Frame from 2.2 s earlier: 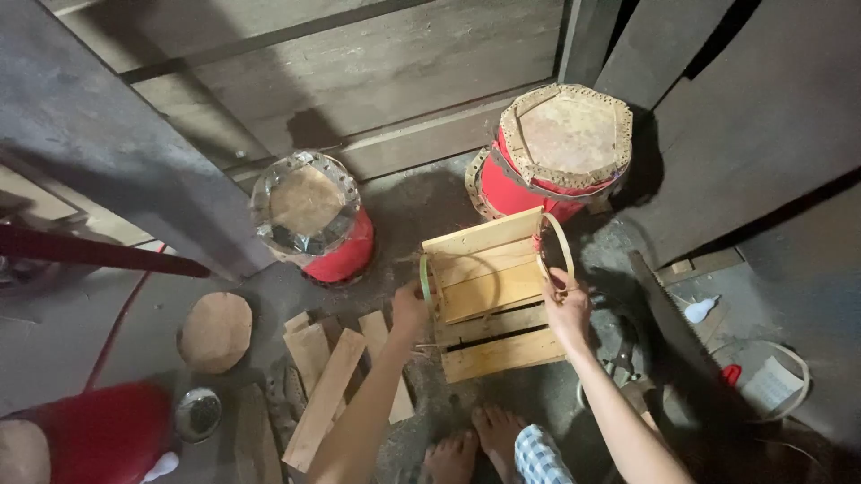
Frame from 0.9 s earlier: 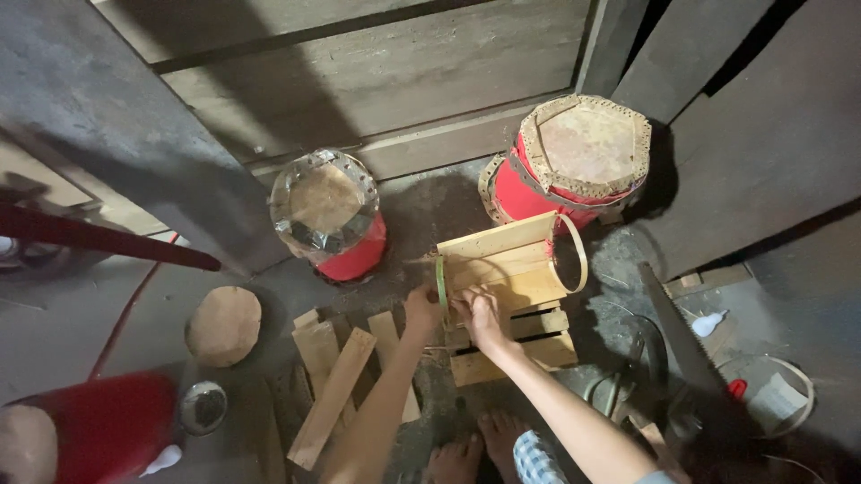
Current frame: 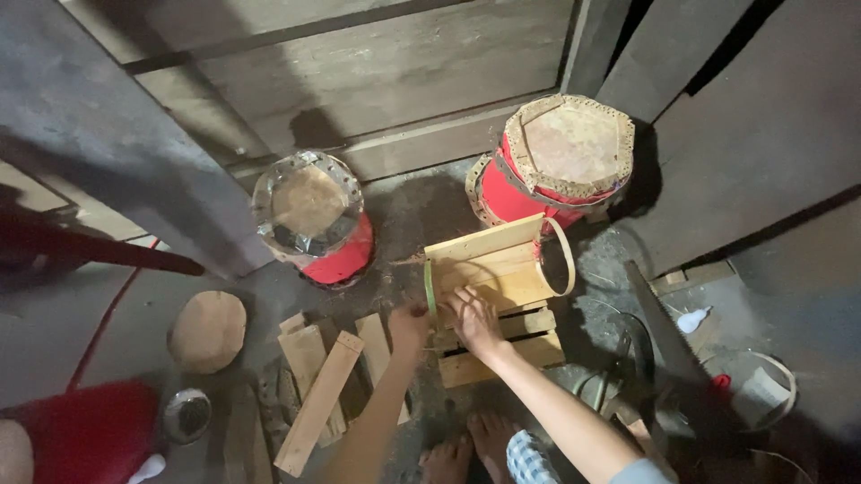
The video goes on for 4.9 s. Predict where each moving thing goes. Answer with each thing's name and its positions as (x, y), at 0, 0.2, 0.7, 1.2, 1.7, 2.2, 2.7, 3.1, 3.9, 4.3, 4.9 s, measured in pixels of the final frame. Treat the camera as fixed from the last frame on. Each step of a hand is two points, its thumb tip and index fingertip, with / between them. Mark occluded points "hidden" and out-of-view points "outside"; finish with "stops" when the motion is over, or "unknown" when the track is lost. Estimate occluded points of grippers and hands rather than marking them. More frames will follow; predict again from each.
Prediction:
hammer with wooden handle: (635, 428) (635, 428) (635, 428) (635, 428) (653, 428) (653, 420) (539, 351) (470, 307) (473, 317) (471, 320) (475, 324)
left hand: (427, 315)/(427, 309) (431, 320)/(430, 316) (425, 318)/(427, 316) (427, 317)/(435, 315) (444, 302)/(433, 310) (444, 312)/(446, 310) (434, 310)/(430, 307) (435, 311)/(431, 308) stops
right hand: (453, 312)/(443, 299) (444, 304)/(443, 302) (442, 304)/(442, 304) (451, 310)/(450, 305) (676, 459)/(697, 441) (661, 453)/(665, 447) (548, 387)/(540, 361) (482, 342)/(481, 322) (487, 351)/(483, 331) stops

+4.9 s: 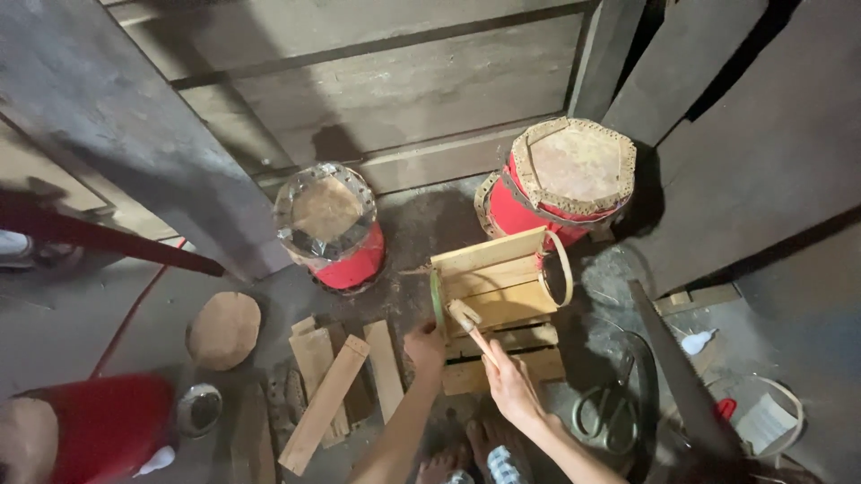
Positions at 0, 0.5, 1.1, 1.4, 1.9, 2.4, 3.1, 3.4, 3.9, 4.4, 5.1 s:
hammer with wooden handle: (476, 335) (484, 332) (478, 334) (474, 329) (482, 334) (475, 332) (476, 337) (474, 338) (581, 414) (654, 458) hidden
right hand: (488, 363)/(487, 348) (495, 363)/(495, 355) (491, 369)/(493, 341) (487, 365)/(489, 340) (492, 369)/(490, 351) (486, 365)/(490, 343) (488, 363)/(484, 354) (486, 366)/(481, 349) (596, 440)/(593, 420) (476, 422)/(482, 417) (557, 280)/(553, 268)

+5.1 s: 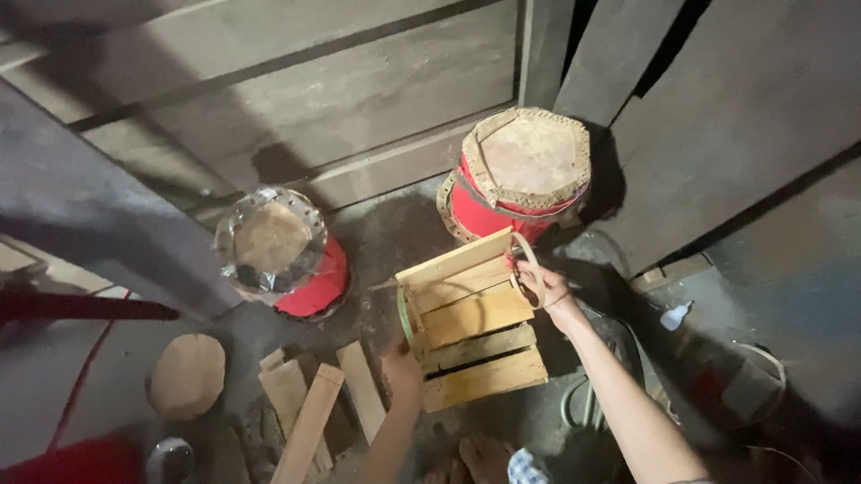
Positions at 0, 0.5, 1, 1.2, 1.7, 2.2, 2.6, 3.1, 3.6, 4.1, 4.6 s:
curved wooden slat frame with bamboo hoops: (463, 290) (463, 292) (462, 287) (462, 288) (464, 294) (463, 295) (458, 296) (440, 293) (430, 298) stops
left hand: (416, 344)/(407, 331) (406, 343)/(408, 322) (402, 341)/(403, 333) (403, 337)/(405, 330) (395, 339)/(405, 345) (408, 330)/(406, 327) (402, 333)/(404, 327) (384, 329)/(391, 331) (374, 330)/(378, 344) (385, 333)/(386, 355) (382, 331)/(383, 348)
right hand: (524, 278)/(519, 266) (517, 294)/(520, 278) (516, 295)/(519, 280) (517, 297)/(517, 281) (516, 299)/(517, 283) (515, 299)/(516, 283) (510, 306)/(513, 291) (497, 300)/(498, 287) (488, 303)/(487, 295) (487, 311)/(484, 299) (478, 316)/(485, 298)

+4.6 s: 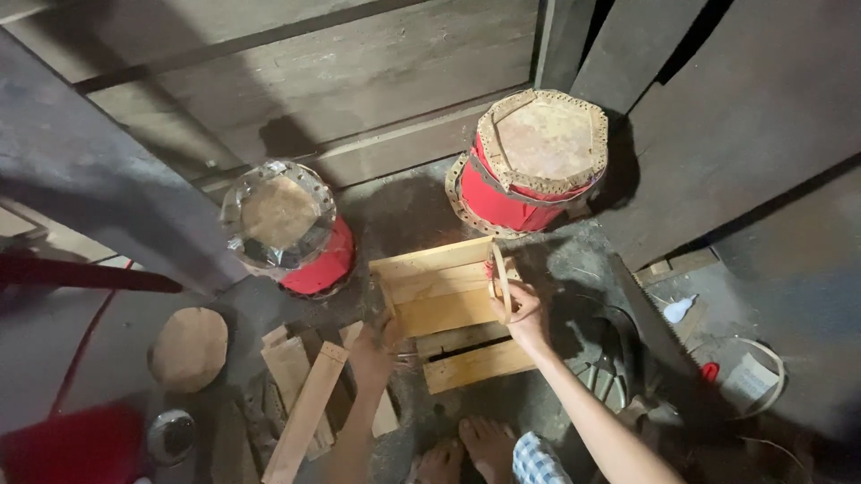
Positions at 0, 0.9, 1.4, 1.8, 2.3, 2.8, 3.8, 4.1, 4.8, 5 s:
left hand: (391, 313)/(390, 330) (389, 327)/(390, 325) (386, 323)/(390, 309) (387, 327)/(388, 310) (391, 328)/(391, 310) (379, 328)/(389, 320) (383, 325)/(390, 311) (388, 329)/(388, 313) (387, 333)/(380, 323) (383, 323)/(383, 317)

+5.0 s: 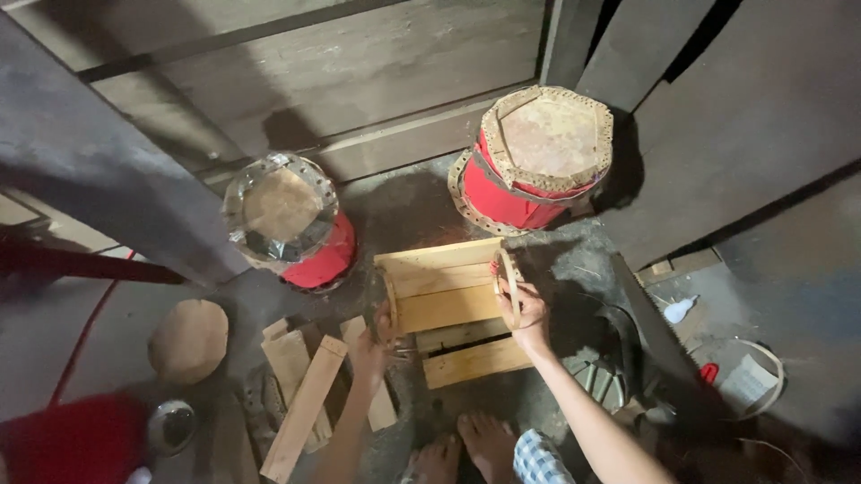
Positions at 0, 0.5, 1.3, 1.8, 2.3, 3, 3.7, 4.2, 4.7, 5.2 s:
left hand: (384, 317)/(384, 312) (378, 314)/(392, 320) (378, 316)/(384, 303) (389, 318)/(396, 320) (386, 320)/(387, 301) (386, 330)/(390, 303) (386, 342)/(382, 308) (315, 426)/(314, 405) (437, 418)/(447, 403) (491, 330)/(496, 304)

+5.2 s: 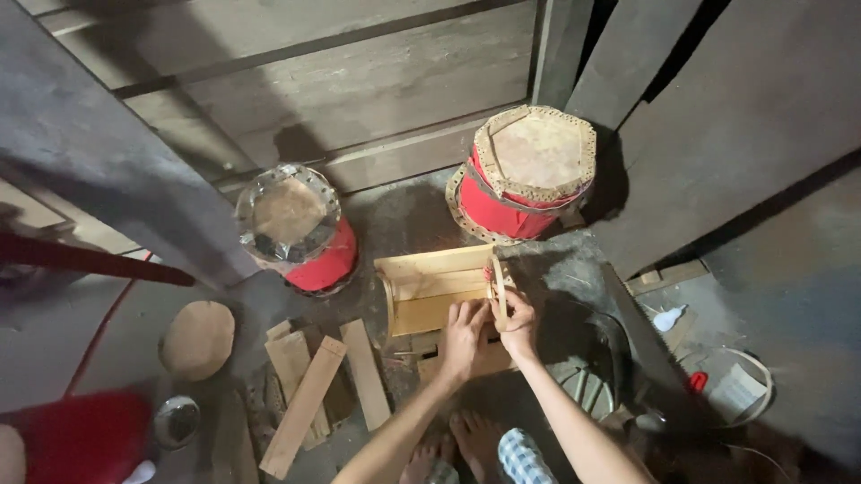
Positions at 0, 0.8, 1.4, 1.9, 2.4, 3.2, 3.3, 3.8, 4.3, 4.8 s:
left hand: (485, 331)/(490, 305) (493, 322)/(495, 302) (490, 323)/(487, 291) (448, 432)/(445, 431) (392, 345)/(396, 330) (356, 302)/(374, 285) (389, 304)/(389, 285) (374, 316)/(383, 310) (361, 312)/(375, 290) (363, 370)/(367, 352)

